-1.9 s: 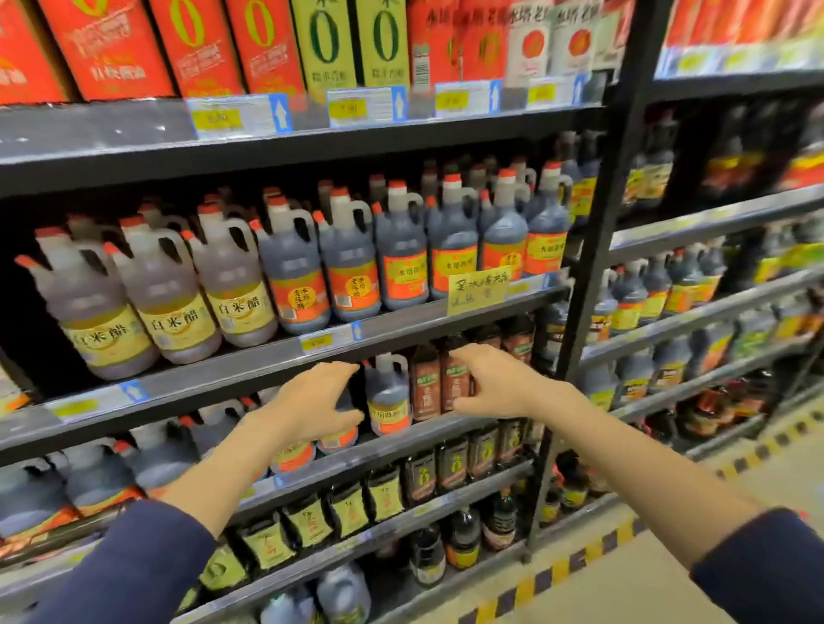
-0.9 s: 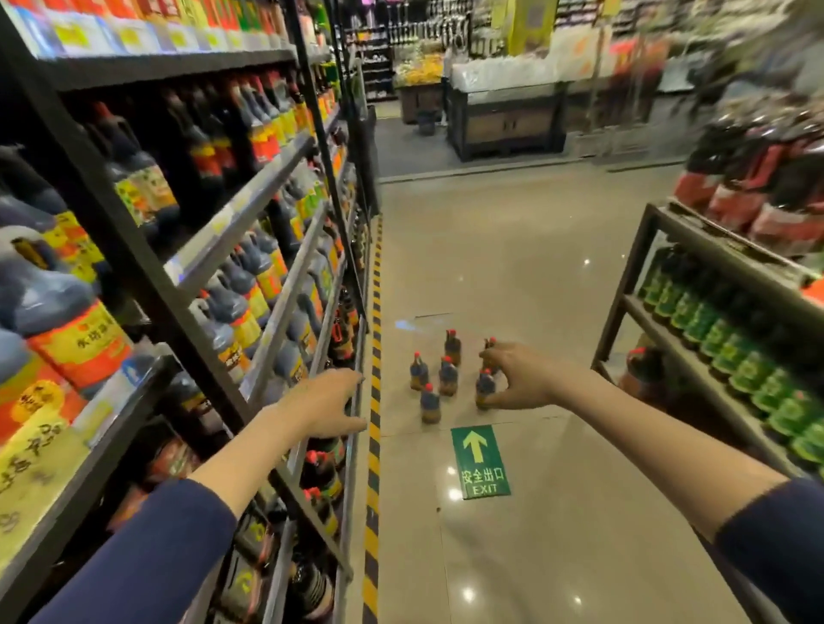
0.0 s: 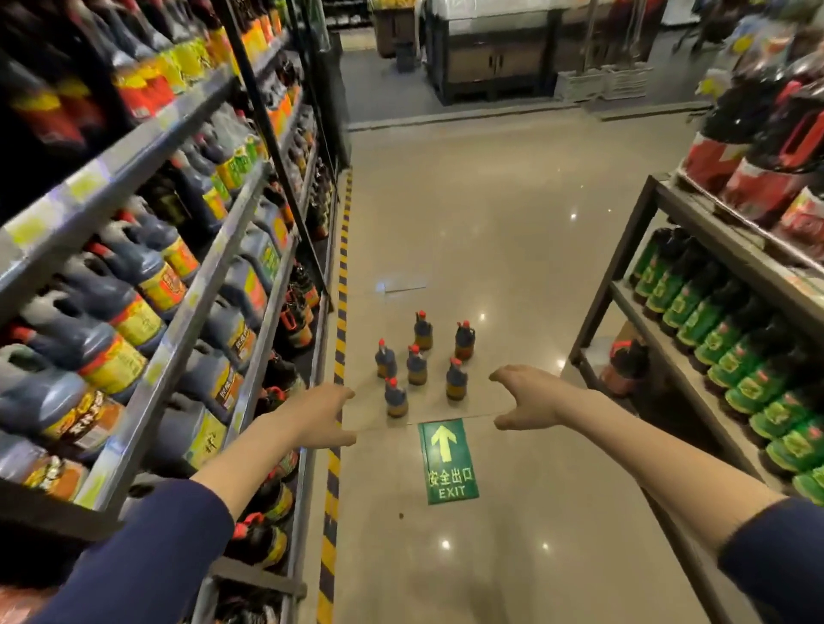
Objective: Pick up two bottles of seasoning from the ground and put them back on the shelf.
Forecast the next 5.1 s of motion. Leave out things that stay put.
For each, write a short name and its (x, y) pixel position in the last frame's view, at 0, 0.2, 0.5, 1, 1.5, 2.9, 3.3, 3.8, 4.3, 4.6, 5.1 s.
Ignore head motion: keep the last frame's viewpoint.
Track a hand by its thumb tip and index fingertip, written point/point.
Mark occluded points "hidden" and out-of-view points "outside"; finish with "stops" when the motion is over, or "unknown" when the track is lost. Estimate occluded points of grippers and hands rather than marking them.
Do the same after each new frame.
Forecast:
left hand: (362, 432)/(356, 381) (370, 407)/(362, 364) (360, 370)/(352, 337) (352, 306)/(352, 288) (376, 321)/(372, 311) (400, 392)/(396, 386) (405, 394)/(398, 388) (407, 395)/(399, 384) (385, 385)/(381, 391) (385, 393)/(382, 400) (377, 385)/(376, 393)
right hand: (490, 418)/(486, 369) (488, 383)/(483, 344) (455, 345)/(456, 322) (426, 298)/(433, 285) (438, 311)/(447, 303) (447, 378)/(452, 369) (451, 382)/(461, 378) (454, 375)/(466, 381) (445, 386)/(458, 375) (443, 382)/(458, 376) (445, 371)/(462, 375)

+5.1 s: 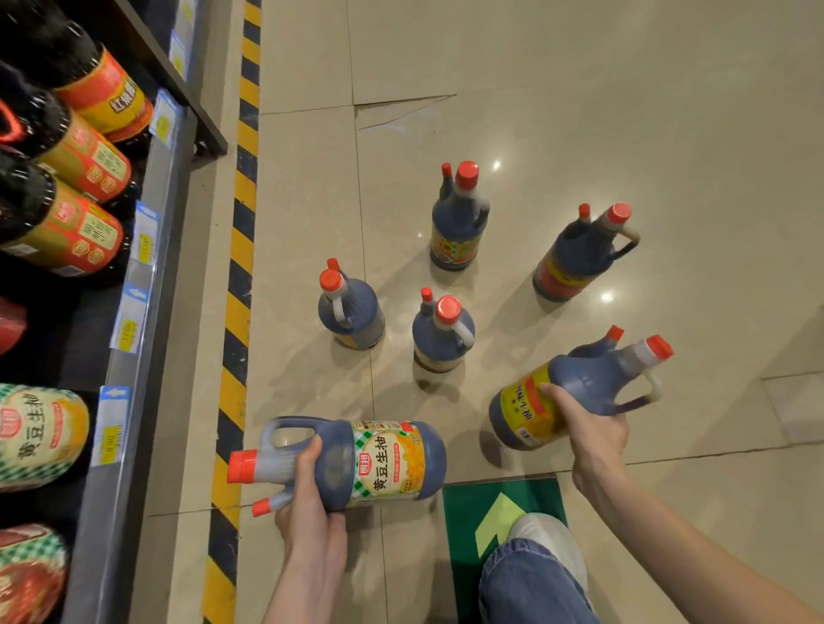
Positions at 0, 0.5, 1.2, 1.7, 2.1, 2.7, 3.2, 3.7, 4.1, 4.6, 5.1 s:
soy sauce jug with cream and green label: (354, 463) (164, 608) hidden hidden hidden hidden hidden hidden hidden hidden hidden
soy sauce jug with yellow label: (573, 392) (714, 353) hidden hidden hidden hidden hidden hidden hidden hidden hidden
left hand: (318, 436)/(320, 445) (24, 517)/(112, 504) unknown
right hand: (543, 380)/(586, 382) (731, 338)/(760, 292) unknown

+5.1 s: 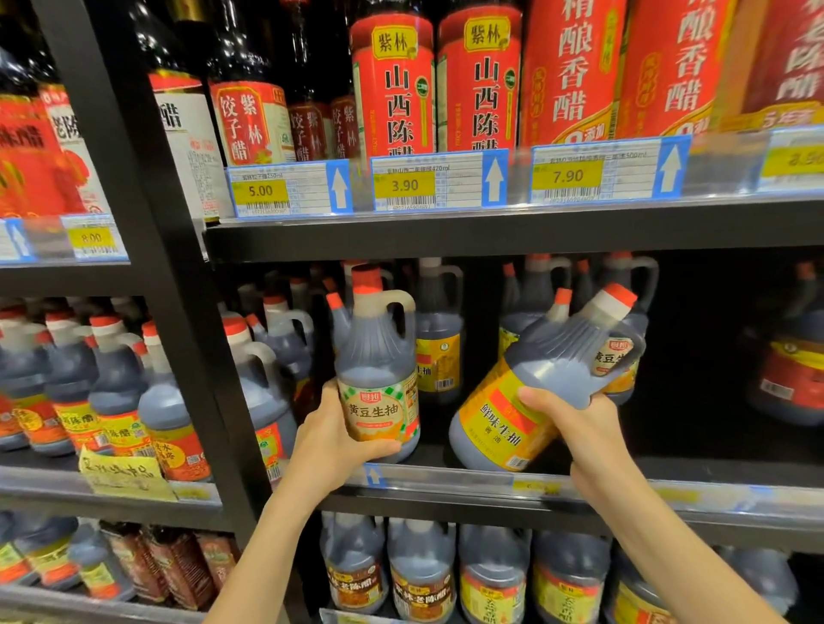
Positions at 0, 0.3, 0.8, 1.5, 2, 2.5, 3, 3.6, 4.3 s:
soy sauce jug with yellow label: (537, 386) (538, 385) (540, 376) (460, 374) (459, 379) (456, 373) (455, 372) (451, 373) (446, 379)
left hand: (399, 446)/(352, 384) (402, 446)/(353, 384) (532, 458)/(485, 376) (502, 439)/(409, 377) (470, 446)/(422, 394) (462, 439)/(426, 413) (446, 429)/(413, 415) (451, 434)/(415, 428) outside
right hand: (524, 389)/(534, 364) (514, 393)/(534, 367) (513, 391)/(530, 368) (453, 412)/(443, 362) (465, 448)/(467, 394) (459, 440)/(470, 396) (449, 438)/(478, 405) (448, 444)/(481, 404) outside

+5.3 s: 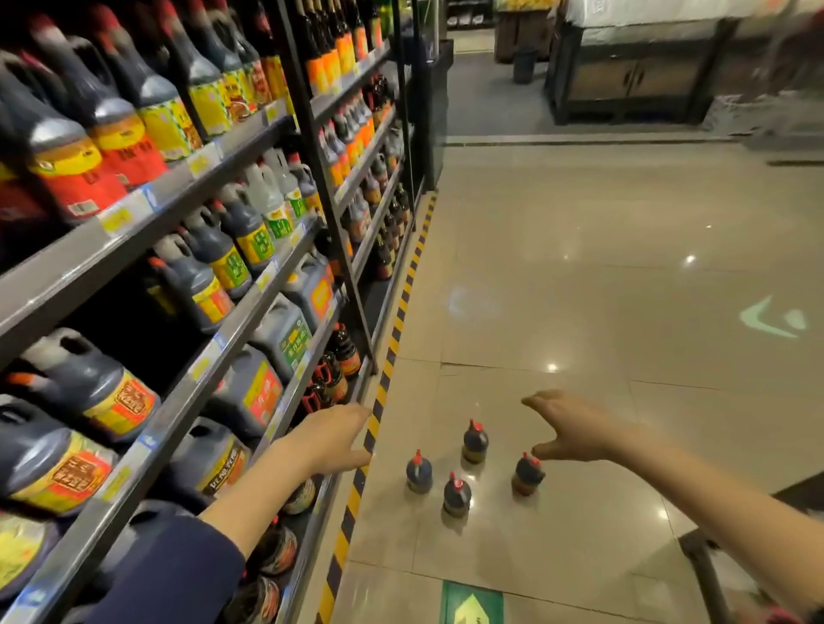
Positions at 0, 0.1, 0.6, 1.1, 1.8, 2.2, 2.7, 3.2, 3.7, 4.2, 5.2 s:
soy sauce jug with yellow label: (418, 473) (418, 473) (418, 473) (418, 473) (418, 473) (418, 473) (422, 471) (432, 468) (433, 472) (428, 459) (415, 438)
soy sauce jug with cream and green label: (457, 495) (457, 495) (457, 495) (457, 495) (457, 495) (457, 495) (455, 485) (456, 492) (457, 493) (463, 485) (468, 472)
left hand: (375, 448)/(375, 405) (382, 446)/(382, 401) (393, 423)/(402, 387) (380, 412)/(392, 391) (408, 449)/(419, 435) (415, 462)/(424, 452) (420, 472)/(424, 468) (437, 470)/(435, 458) (438, 480)/(438, 460) (431, 447)/(420, 447) (411, 419)/(405, 428)
right hand: (526, 446)/(518, 391) (533, 444)/(524, 391) (519, 433)/(523, 393) (484, 417)/(501, 394) (472, 455)/(487, 442) (455, 465)/(473, 458) (446, 482)/(466, 471) (442, 496)/(466, 484) (443, 495)/(468, 484) (454, 482)/(470, 477) (470, 459)/(474, 468)

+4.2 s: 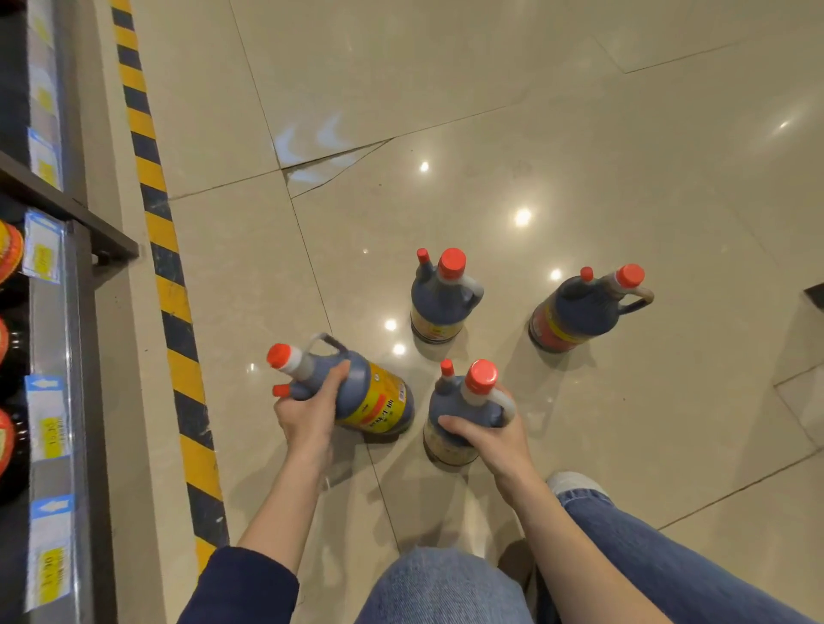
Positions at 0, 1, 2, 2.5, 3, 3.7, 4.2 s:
soy sauce jug with yellow label: (350, 390) (280, 389) hidden hidden hidden hidden hidden
soy sauce jug with cream and green label: (463, 414) (492, 404) hidden hidden hidden hidden hidden
left hand: (345, 366)/(316, 378) (210, 352)/(222, 382) unknown
right hand: (441, 422)/(471, 387) (495, 366)/(497, 376) unknown

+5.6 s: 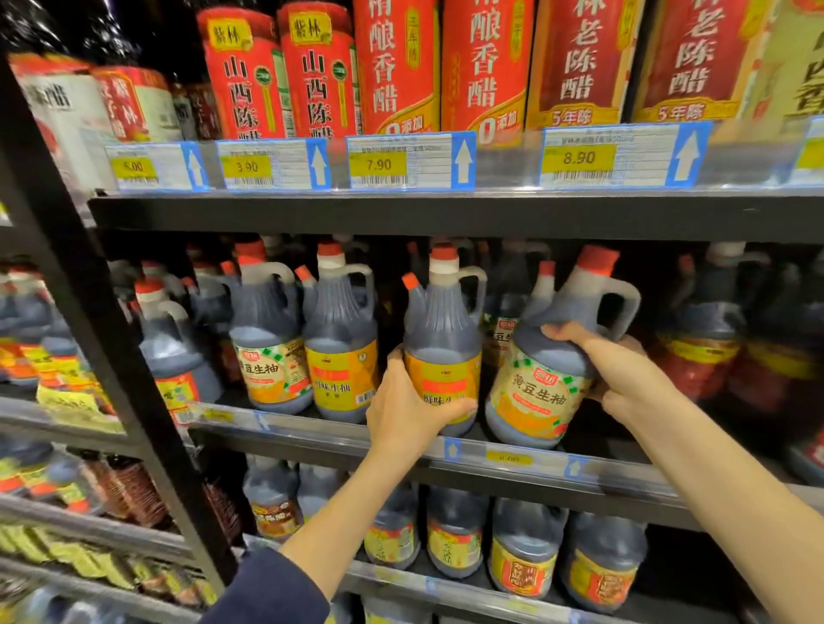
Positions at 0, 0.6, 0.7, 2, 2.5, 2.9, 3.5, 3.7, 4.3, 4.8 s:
soy sauce jug with yellow label: (442, 347) (441, 346) (442, 344) (425, 341) (427, 339) (427, 341) (424, 347) (424, 347) hidden hidden
soy sauce jug with cream and green label: (554, 360) (525, 361) (524, 360) (519, 354) (517, 352) (515, 353) (516, 354) (516, 354) hidden hidden
left hand: (476, 397)/(408, 345) (477, 405)/(408, 345) (476, 412)/(405, 342) (448, 405)/(398, 357) (447, 407)/(397, 349) (442, 409)/(408, 351) outside/(641, 498) outside outside outside
right hand: (538, 328)/(557, 330) (507, 383)/(533, 334) (493, 436)/(542, 352) (497, 418)/(540, 373) (492, 418)/(541, 375) (493, 417)/(545, 383) outside outside unknown

